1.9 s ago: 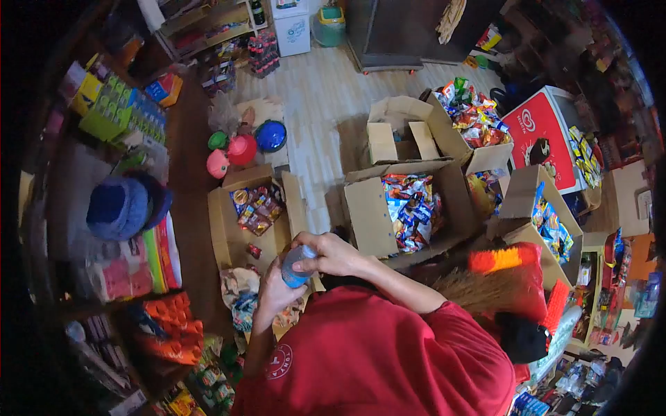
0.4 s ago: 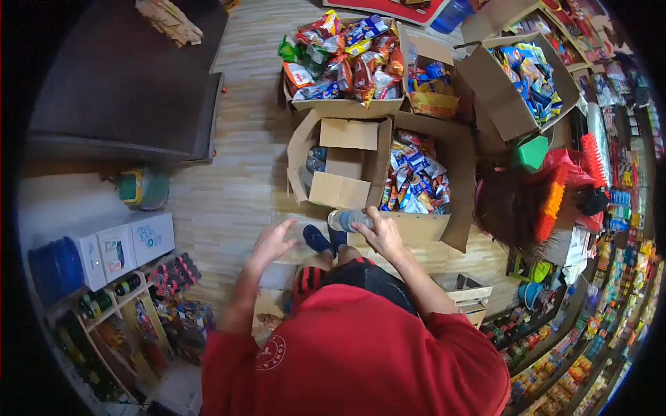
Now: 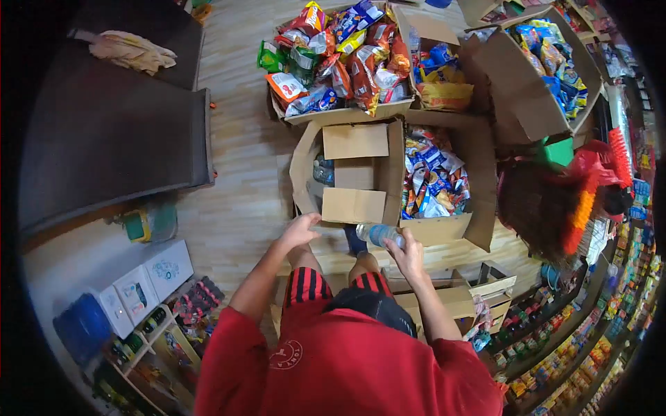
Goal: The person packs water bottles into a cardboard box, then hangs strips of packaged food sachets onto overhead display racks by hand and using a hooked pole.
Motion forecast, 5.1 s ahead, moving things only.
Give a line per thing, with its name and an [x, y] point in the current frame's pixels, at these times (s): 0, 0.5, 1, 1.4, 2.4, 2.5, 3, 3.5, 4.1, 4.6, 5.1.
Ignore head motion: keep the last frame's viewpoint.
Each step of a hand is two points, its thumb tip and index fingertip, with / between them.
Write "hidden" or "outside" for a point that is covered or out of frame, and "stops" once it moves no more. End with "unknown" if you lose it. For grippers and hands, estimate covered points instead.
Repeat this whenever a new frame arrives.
cardboard box of water bottles: [349, 175] [349, 175] [348, 161] [351, 188] [356, 180] [353, 180] [348, 180] [347, 175] [345, 165] stops
water bottle with blue label: [380, 235] [358, 192] [380, 159] [371, 165] [357, 188] [357, 188] [357, 188] [357, 188] [357, 188] hidden hidden
left hand: [321, 235]/[320, 219] [329, 149]/[328, 149] [321, 127]/[323, 124] [346, 171]/[339, 168] [362, 209]/[362, 205] [365, 206]/[364, 201] [340, 169]/[347, 159] [326, 129]/[333, 125] [315, 132]/[328, 126] stops
right hand: [387, 241]/[399, 233] [367, 179]/[373, 182] [378, 136]/[384, 139] [363, 138]/[368, 138] [370, 174]/[382, 159] [371, 185]/[385, 174] [381, 177]/[383, 172] [381, 192]/[387, 185] [362, 172]/[365, 176] [346, 162]/[358, 157] [344, 169]/[352, 160]

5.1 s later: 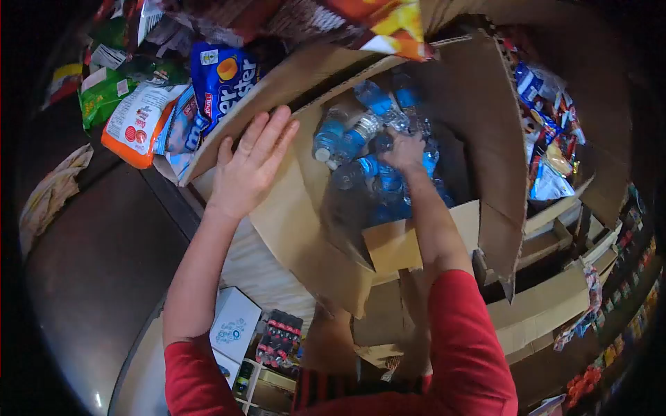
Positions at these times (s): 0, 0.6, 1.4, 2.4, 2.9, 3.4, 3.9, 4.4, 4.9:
cardboard box of water bottles: [390, 166] [379, 186] stops
water bottle with blue label: hidden [426, 174] [402, 196] [379, 214] [397, 224] [384, 220] [397, 205] [390, 212] [385, 206]
water bottle with blue label: hidden hidden [405, 163] [405, 163] [405, 163] [405, 163] [405, 167] [405, 171] [406, 194]
left hand: [269, 154]/[290, 125] [373, 208]/[390, 184] [398, 218]/[403, 201] [384, 255]/[388, 205] [392, 239]/[408, 213] [376, 228]/[395, 203] [384, 215]/[412, 194] [380, 224]/[402, 208] [371, 218]/[392, 206]
right hand: [380, 157]/[387, 131] [409, 233]/[416, 205] [419, 233]/[424, 209] [346, 222]/[351, 207] [355, 213]/[346, 206] [363, 208]/[357, 198] [401, 152]/[397, 140] [402, 164]/[400, 157] [399, 203]/[400, 199]

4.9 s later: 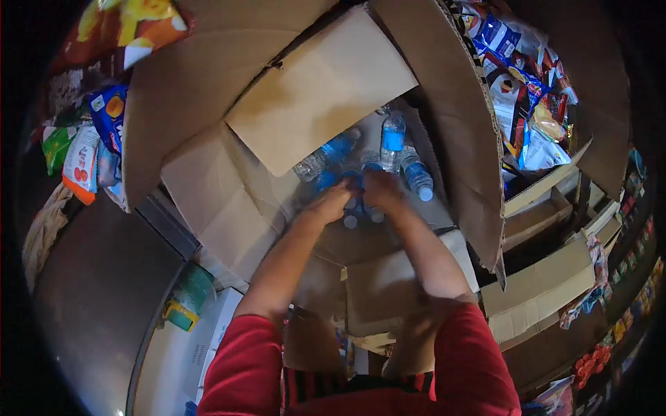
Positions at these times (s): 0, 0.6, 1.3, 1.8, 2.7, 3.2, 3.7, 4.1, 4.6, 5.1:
cardboard box of water bottles: [338, 172] [338, 172] [338, 172] [338, 172] [314, 162] [323, 165] [307, 164] [291, 167] [297, 172] [303, 165]
water bottle with blue label: [392, 140] [385, 130] [394, 177] [395, 181] hidden hidden hidden hidden hidden hidden
water bottle with blue label: [328, 154] [335, 162] [346, 173] [350, 169] [347, 158] stops
water bottle with blue label: hidden hidden hidden hidden [337, 94] [373, 144] stops
water bottle with blue label: hidden hidden hidden hidden [296, 135] [296, 135] [298, 127] [299, 127] [293, 123] [303, 118]
left hand: [338, 207]/[360, 192] [341, 151]/[343, 126] [343, 180]/[351, 155] [344, 183]/[360, 159] [208, 127]/[239, 90] [221, 115]/[240, 83] [221, 111]/[244, 82] [242, 96]/[241, 73] [252, 103]/[256, 79] [248, 104]/[254, 77]
right hand: [366, 188]/[368, 183] [382, 130]/[396, 116] [401, 193]/[399, 173] [395, 195]/[393, 187] [330, 103]/[337, 82] [381, 156]/[368, 136] [311, 142]/[324, 119] [289, 159]/[322, 132] [285, 125]/[324, 117] [290, 121]/[325, 112]

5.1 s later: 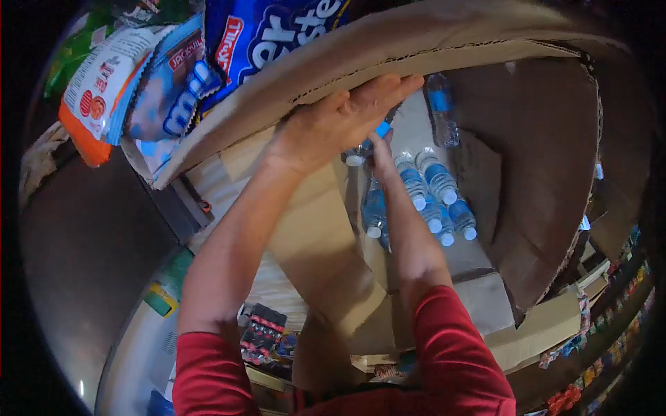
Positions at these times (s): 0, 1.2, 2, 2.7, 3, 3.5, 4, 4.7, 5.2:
cardboard box of water bottles: [421, 192] [428, 198] [418, 188] [428, 192] [427, 200] [465, 226] [436, 224] [429, 242] [413, 277]
water bottle with blue label: [381, 129] [378, 171] [369, 193] [369, 193] [369, 193] [369, 193] hidden hidden hidden
water bottle with blue label: [359, 149] [364, 151] [375, 158] [375, 158] [375, 158] [375, 158] [375, 158] hidden hidden
water bottle with blue label: [442, 110] [442, 110] [440, 116] [439, 121] [434, 121] [464, 207] [501, 253] hidden hidden
left hand: [375, 100]/[405, 76] [362, 103]/[401, 82] [359, 118]/[382, 93] [367, 103]/[397, 81] [364, 99]/[382, 84] [326, 161]/[357, 131] [306, 245]/[276, 221] [320, 295]/[315, 281] [311, 318]/[307, 309]
right hand: [364, 127]/[389, 127] [346, 185]/[377, 146] [422, 82]/[425, 73] [437, 109]/[437, 89] [437, 123]/[436, 98] [470, 202]/[467, 194] [520, 267]/[536, 252] [546, 250]/[557, 227] [528, 299]/[559, 286]

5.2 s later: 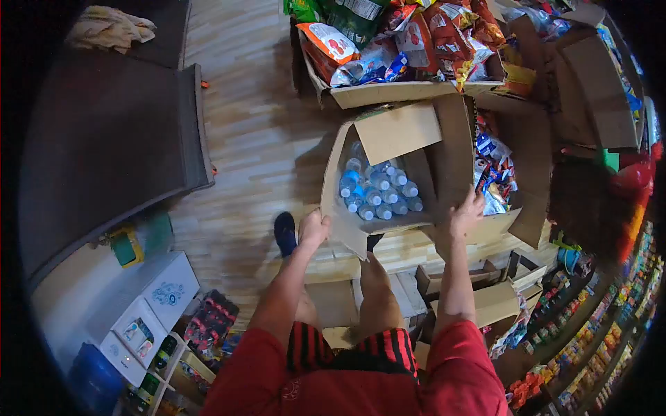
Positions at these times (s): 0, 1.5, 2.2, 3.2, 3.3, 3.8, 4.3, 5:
cardboard box of water bottles: [401, 172] [338, 201] [312, 219] [173, 247] [170, 248] [180, 235] stops
left hand: [329, 217]/[322, 217] [314, 194]/[309, 165] [223, 230]/[223, 226] [149, 264]/[146, 263] [145, 264]/[140, 261] [176, 270]/[168, 253] [221, 260]/[223, 231] [358, 260]/[372, 242]
right hand: [459, 204]/[472, 187] [397, 242]/[398, 237] [367, 234]/[367, 219] [187, 257]/[182, 234] [183, 259]/[181, 234] [248, 246]/[261, 228] [358, 291]/[364, 282] [450, 340]/[457, 343]

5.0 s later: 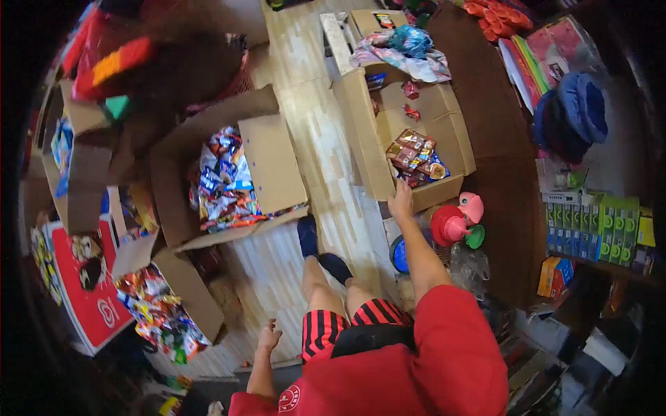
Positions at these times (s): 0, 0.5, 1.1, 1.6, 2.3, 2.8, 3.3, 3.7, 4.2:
strip of brown food sachets: [412, 154] [409, 143] [419, 128] [374, 164] [367, 164] outside hidden hidden hidden
left hand: [282, 334]/[274, 319] [234, 271]/[229, 258] [302, 242]/[297, 230] [326, 192]/[339, 190] [340, 184]/[350, 158] [258, 212]/[293, 168] [162, 398]/[129, 263] [165, 279]/[165, 172] [315, 190]/[310, 156]
right hand: [392, 194]/[399, 177] [407, 165]/[406, 157] [432, 134]/[429, 124] [370, 219]/[362, 201] [404, 170]/[393, 123] unknown

